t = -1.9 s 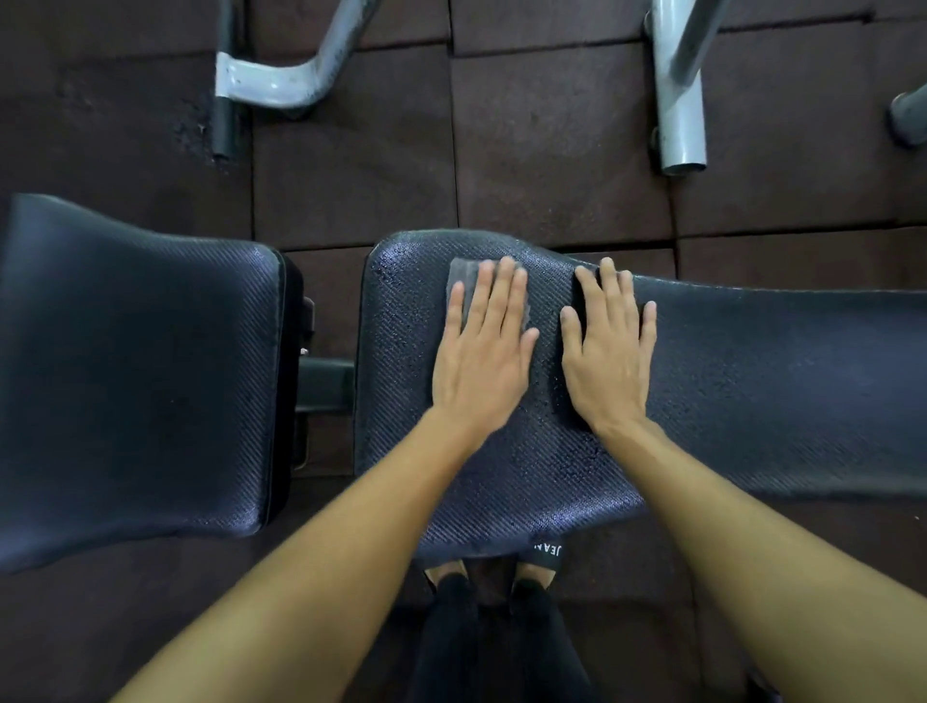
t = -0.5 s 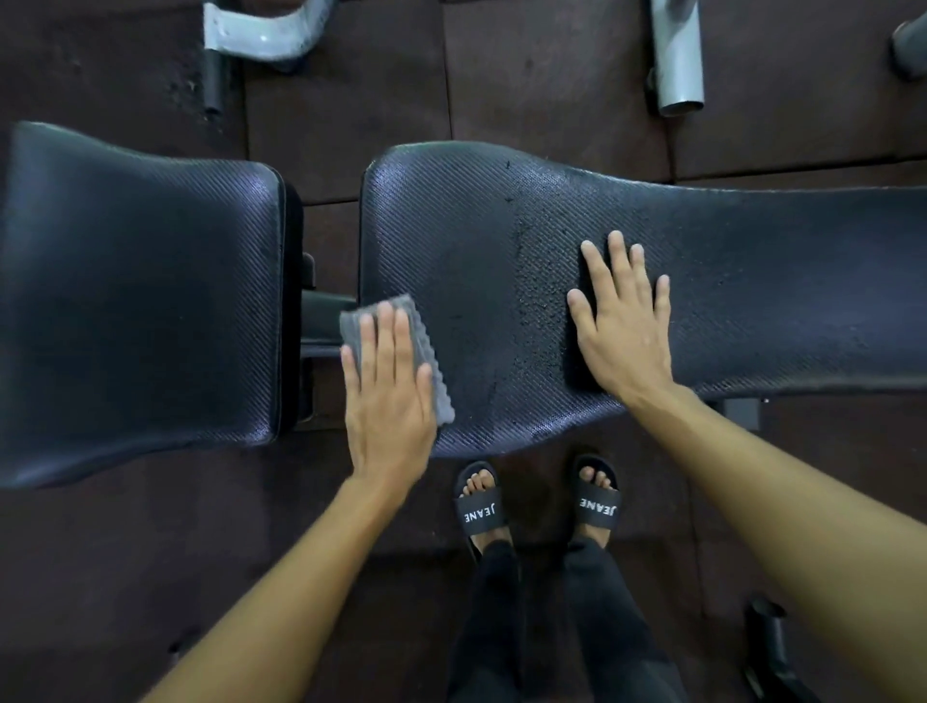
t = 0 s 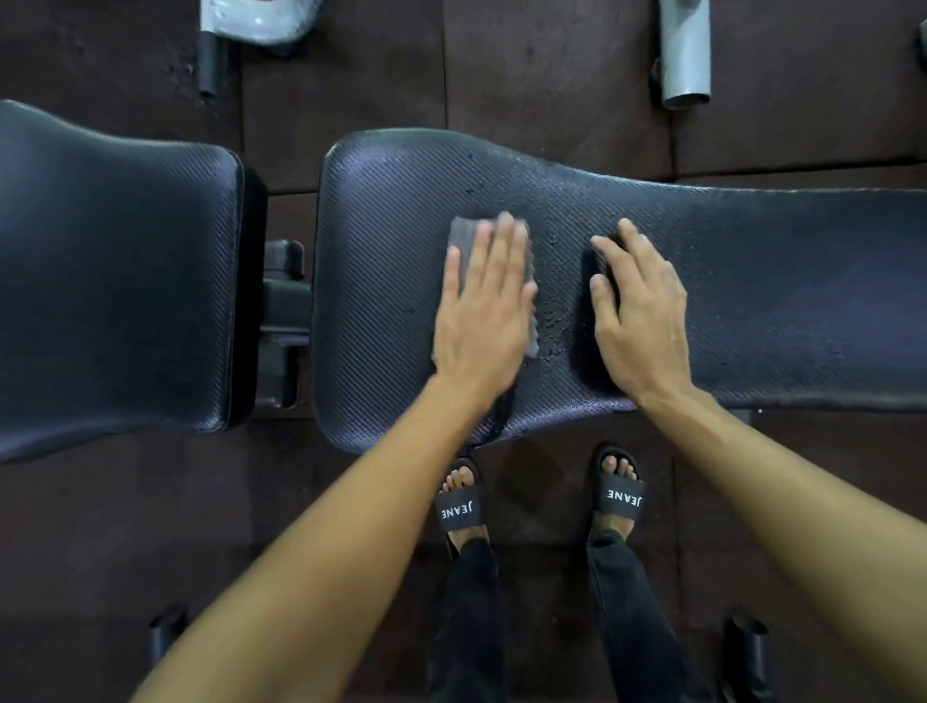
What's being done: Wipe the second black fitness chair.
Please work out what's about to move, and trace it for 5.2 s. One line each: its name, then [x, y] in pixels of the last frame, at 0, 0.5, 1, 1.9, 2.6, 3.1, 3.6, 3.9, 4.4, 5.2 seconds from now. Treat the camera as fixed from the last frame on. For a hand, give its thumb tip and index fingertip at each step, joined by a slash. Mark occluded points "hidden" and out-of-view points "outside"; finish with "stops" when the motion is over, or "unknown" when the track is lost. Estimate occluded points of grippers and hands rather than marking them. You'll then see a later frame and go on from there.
gray cleaning cloth: [490, 287] [472, 305] [459, 313] [492, 351] [593, 366] [459, 379] [677, 345] [745, 339] [701, 234] [805, 344]
left hand: [516, 272]/[500, 217] [494, 308]/[460, 262] [475, 291]/[429, 255] [509, 349]/[472, 306] [612, 376]/[591, 325] [480, 369]/[439, 332] [726, 343]/[704, 290] [710, 300]/[695, 261] [598, 264]/[585, 218] [652, 292]/[642, 246]
right hand: [608, 276]/[609, 238] [646, 274]/[654, 229] [649, 270]/[659, 228] [709, 248]/[724, 198] [705, 248]/[720, 200] [708, 246]/[723, 198] [794, 285]/[784, 254] [799, 304]/[787, 270] [661, 223]/[654, 177] [747, 337]/[755, 285]

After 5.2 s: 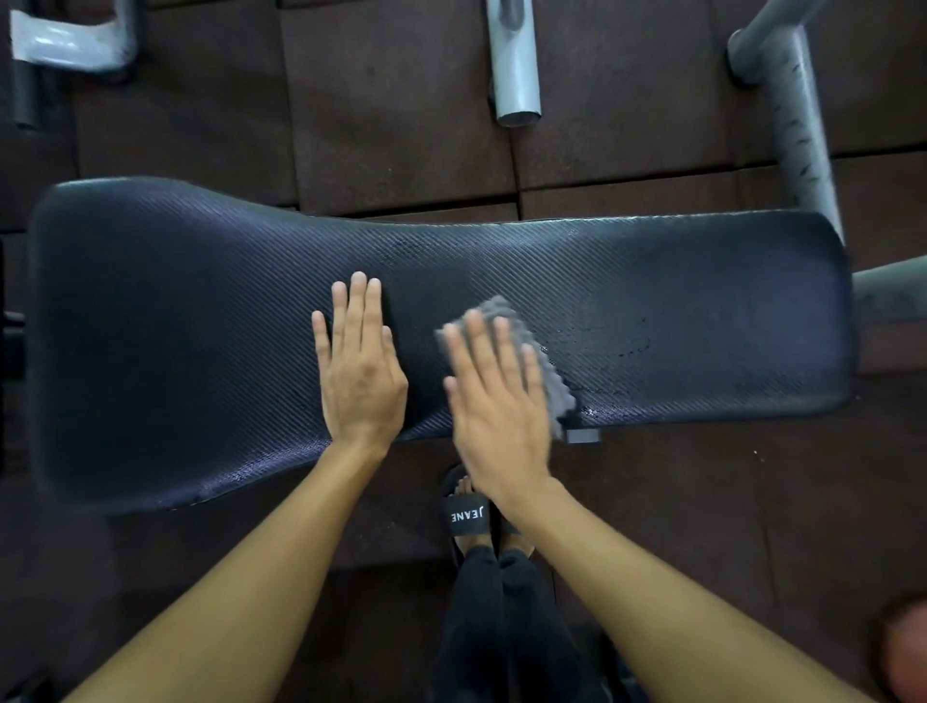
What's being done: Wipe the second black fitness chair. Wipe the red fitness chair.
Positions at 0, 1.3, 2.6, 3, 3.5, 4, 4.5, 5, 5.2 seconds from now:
gray cleaning cloth: [507, 371] [560, 334] [810, 257] [732, 358] [617, 367] [645, 316] [577, 319] hidden hidden
left hand: [372, 330]/[359, 285] [486, 308]/[480, 270] [604, 305]/[582, 257] [513, 328]/[506, 281] [473, 340]/[463, 294] [478, 337]/[468, 293] [314, 335]/[309, 282] unknown
right hand: [456, 368]/[460, 317] [508, 345]/[508, 291] [787, 248]/[803, 208] [683, 334]/[711, 292] [578, 386]/[572, 337] [606, 315]/[619, 268] [567, 230]/[522, 261] unknown

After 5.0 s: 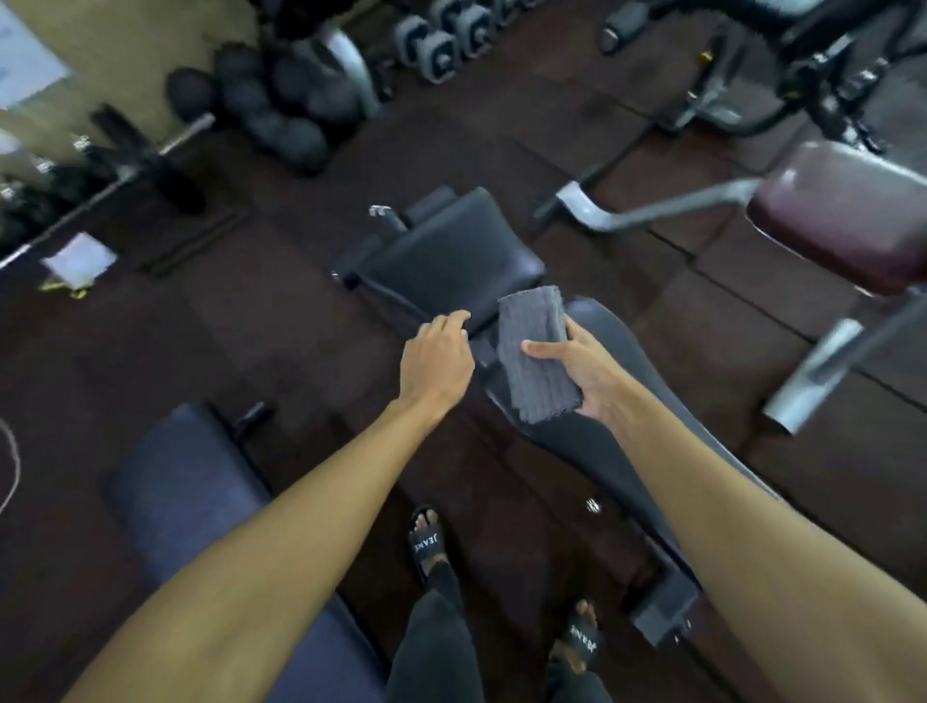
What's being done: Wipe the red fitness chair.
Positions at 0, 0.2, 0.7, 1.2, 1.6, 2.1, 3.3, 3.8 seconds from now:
gray cleaning cloth: [537, 355] [374, 300] [164, 160] [148, 11] outside outside outside [794, 63]
left hand: [447, 328]/[452, 311] [303, 296]/[313, 284] [98, 163]/[102, 157] [95, 5]/[101, 6] outside outside outside [852, 24]/[860, 44]
right hand: [509, 344]/[512, 318] [345, 292]/[349, 271] [144, 154]/[149, 143] outside outside outside outside [803, 57]/[827, 64]

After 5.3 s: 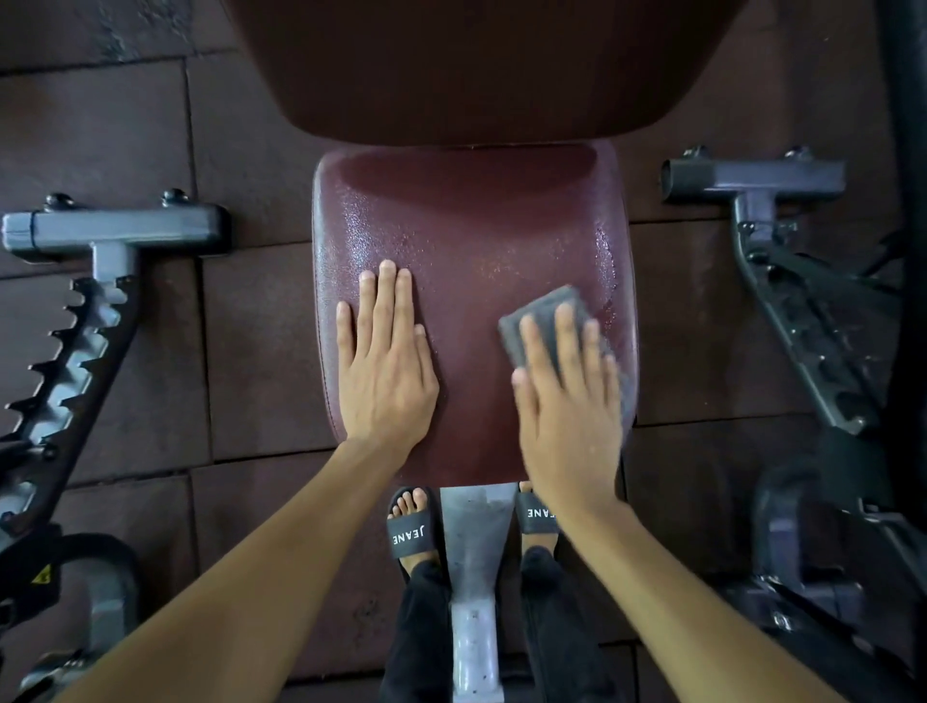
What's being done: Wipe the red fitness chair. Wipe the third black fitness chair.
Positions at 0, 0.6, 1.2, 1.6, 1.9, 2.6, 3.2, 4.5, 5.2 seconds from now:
gray cleaning cloth: [562, 352] [574, 188] [502, 313] [498, 298] [486, 230] [360, 266] [400, 291] [501, 341] [216, 537]
left hand: [409, 327]/[390, 273] [408, 328]/[391, 275] [394, 322]/[385, 273] [543, 302]/[483, 265] [524, 255]/[495, 192] [380, 261]/[336, 212] [418, 289]/[387, 235] [383, 368]/[365, 320] outside
right hand: [527, 367]/[540, 316] [555, 192]/[560, 150] [457, 310]/[460, 266] [603, 269]/[582, 246] [563, 266]/[562, 225] [563, 266]/[565, 223] [565, 267]/[565, 222] [455, 354]/[496, 306] [132, 513]/[160, 442]

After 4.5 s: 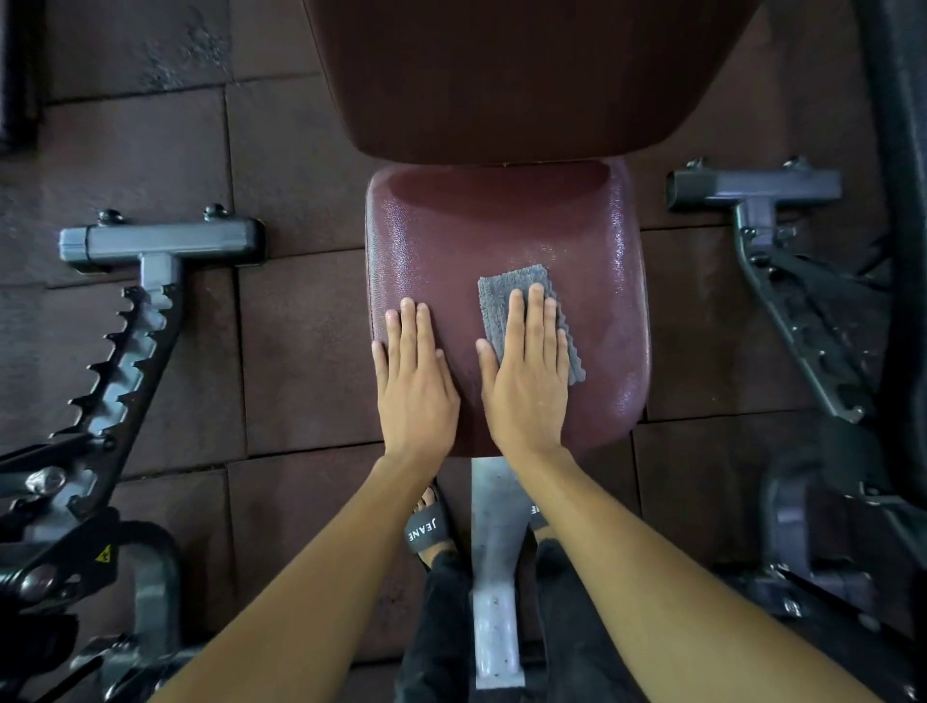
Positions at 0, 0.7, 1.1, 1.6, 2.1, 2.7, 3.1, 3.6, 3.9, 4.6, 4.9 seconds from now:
gray cleaning cloth: [530, 329] [370, 433] hidden outside outside outside outside outside outside outside outside
left hand: [429, 352]/[412, 312] [171, 491]/[123, 424] unknown
right hand: [490, 340]/[525, 299] [336, 403]/[322, 374] unknown

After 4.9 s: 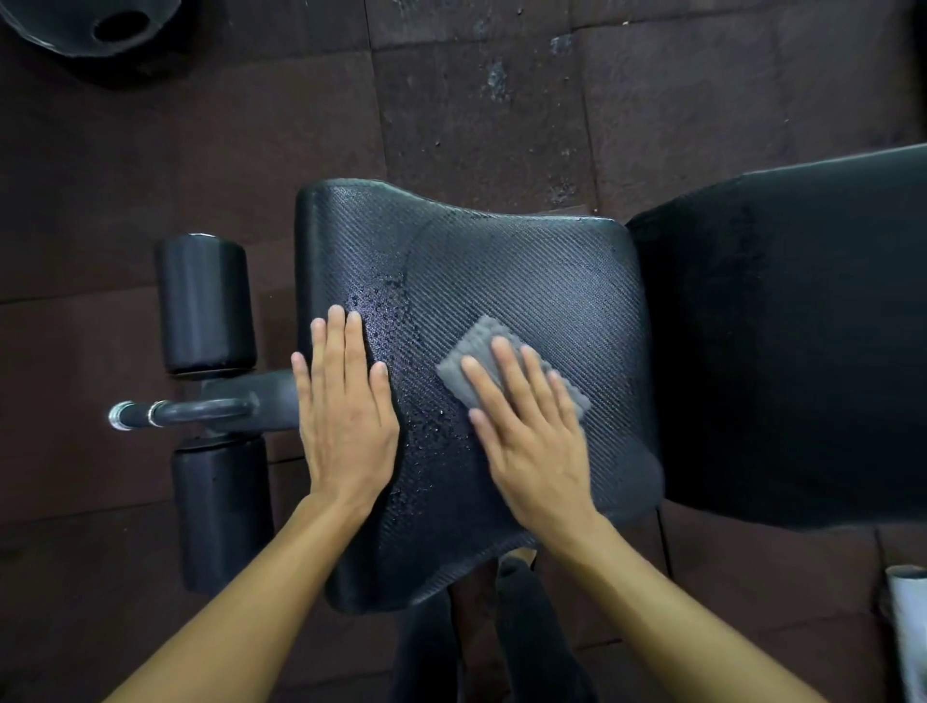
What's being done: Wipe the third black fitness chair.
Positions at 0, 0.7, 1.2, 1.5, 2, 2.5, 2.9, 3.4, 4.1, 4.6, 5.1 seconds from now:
gray cleaning cloth: [510, 384] [460, 379] [531, 319] [489, 503] [456, 465] [455, 467] [446, 480] [372, 509] [376, 350] [336, 269] [393, 379]
left hand: [372, 364]/[345, 316] [358, 370]/[340, 321] [359, 372]/[340, 323] [356, 370]/[338, 321] [357, 370]/[341, 319] [338, 399]/[321, 344] [500, 450]/[444, 407] [385, 486]/[321, 458] [408, 350]/[361, 311] [323, 247]/[277, 220] [404, 378]/[372, 328]
right hand: [486, 410]/[485, 360] [441, 420]/[436, 368] [497, 333]/[508, 283] [479, 529]/[469, 479] [422, 494]/[424, 439] [420, 482]/[429, 425] [562, 388]/[548, 359] [514, 394]/[531, 349] [514, 392]/[532, 349] [530, 315]/[552, 278] [528, 317]/[550, 280]

